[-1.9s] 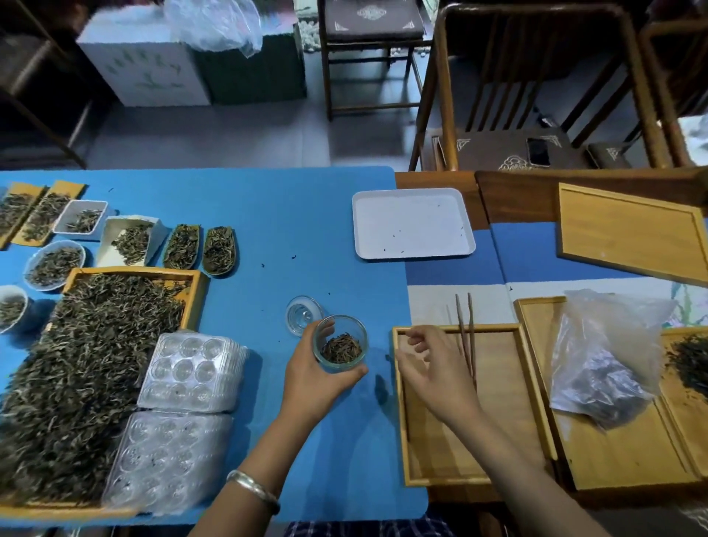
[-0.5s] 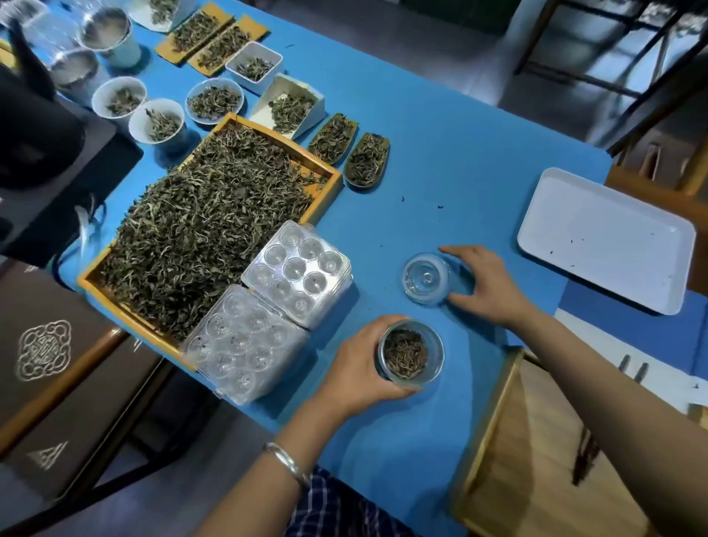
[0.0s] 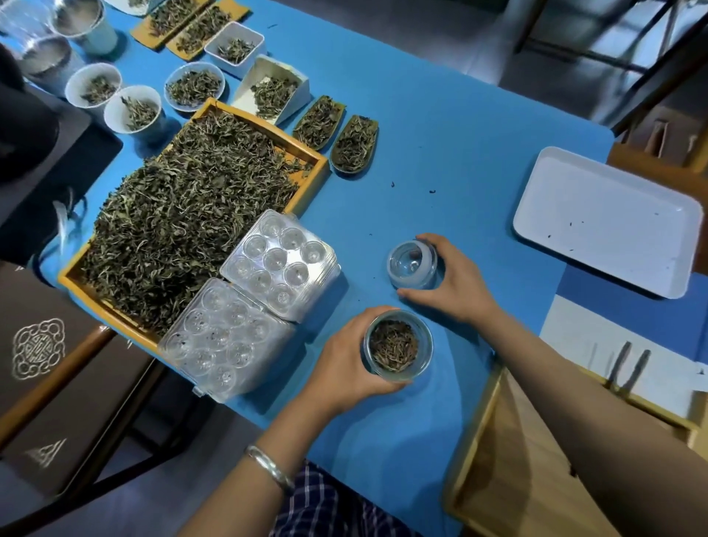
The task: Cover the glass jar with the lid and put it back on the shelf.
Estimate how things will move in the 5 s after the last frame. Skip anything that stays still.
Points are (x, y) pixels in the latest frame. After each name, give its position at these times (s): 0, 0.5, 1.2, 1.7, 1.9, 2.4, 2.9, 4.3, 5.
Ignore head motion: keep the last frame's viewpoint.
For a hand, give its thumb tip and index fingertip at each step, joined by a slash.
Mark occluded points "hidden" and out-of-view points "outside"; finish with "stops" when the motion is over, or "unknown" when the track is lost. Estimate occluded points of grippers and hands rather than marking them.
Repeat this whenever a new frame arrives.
clear glass jar with tea leaves: (396, 345) (400, 345) (384, 349) (387, 353) (389, 350) (386, 352) (385, 346) (394, 348) (64, 244)
glass lid with knob: (412, 264) (463, 311) (391, 350) (396, 351) (398, 348) (391, 347) (393, 345) (401, 341) outside
left hand: (410, 379)/(399, 311) (413, 376)/(398, 311) (410, 378)/(396, 314) (414, 377)/(400, 313) (410, 376)/(399, 312) (404, 378)/(398, 316) (404, 373)/(395, 315) (411, 380)/(401, 312) (133, 300)/outside
right hand: (399, 293)/(415, 241) (450, 358)/(461, 285) (380, 399)/(376, 313) (384, 394)/(378, 303) (387, 391)/(381, 298) (368, 346)/(366, 306) (358, 361)/(370, 315) (370, 373)/(383, 336) (13, 385)/(75, 238)

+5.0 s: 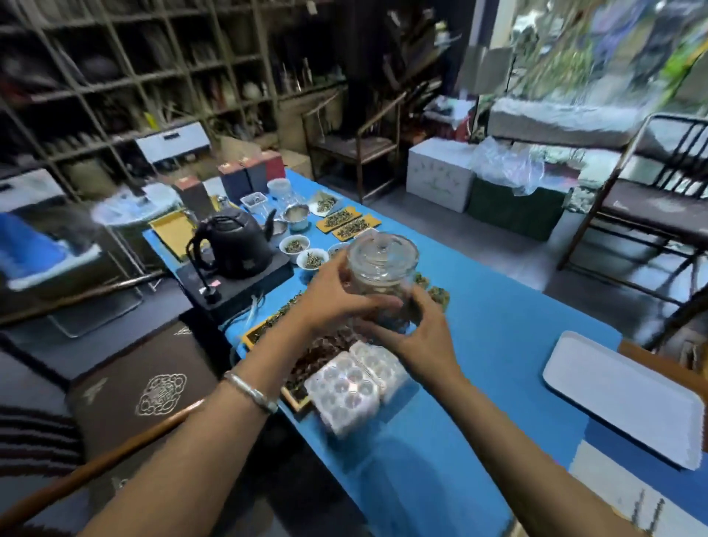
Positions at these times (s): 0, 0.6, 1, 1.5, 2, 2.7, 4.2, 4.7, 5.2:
clear glass jar with tea leaves: (382, 292) outside hidden hidden outside outside outside outside outside
glass lid with knob: (383, 255) outside hidden hidden outside outside outside outside outside
left hand: (395, 309)/(383, 250) outside unknown
right hand: (358, 323)/(380, 292) outside unknown

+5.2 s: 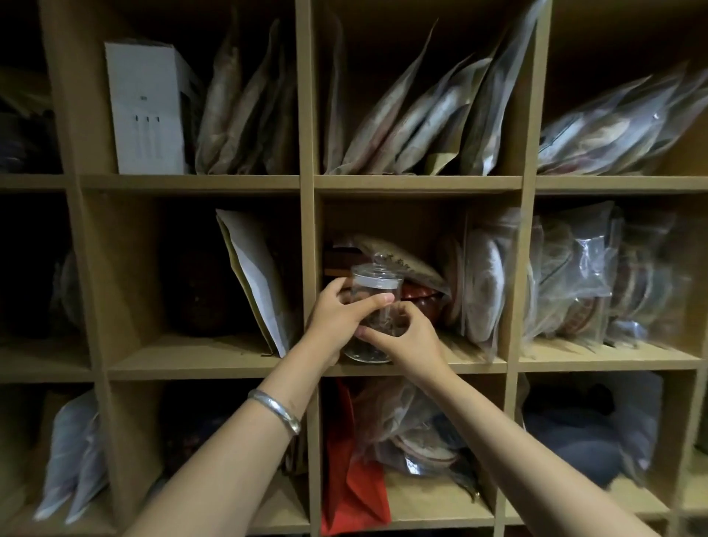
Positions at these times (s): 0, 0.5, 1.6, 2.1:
clear glass jar with tea leaves: (373, 319) (360, 325) (349, 323) (343, 324)
glass lid with knob: (377, 271) (361, 280) (349, 281) (343, 280)
left hand: (393, 297)/(373, 284) (373, 306)/(355, 292) (339, 324)/(330, 323) (338, 346)/(332, 359)
right hand: (355, 330)/(379, 309) (342, 341)/(382, 313) (345, 354)/(372, 319) (349, 353)/(375, 325)

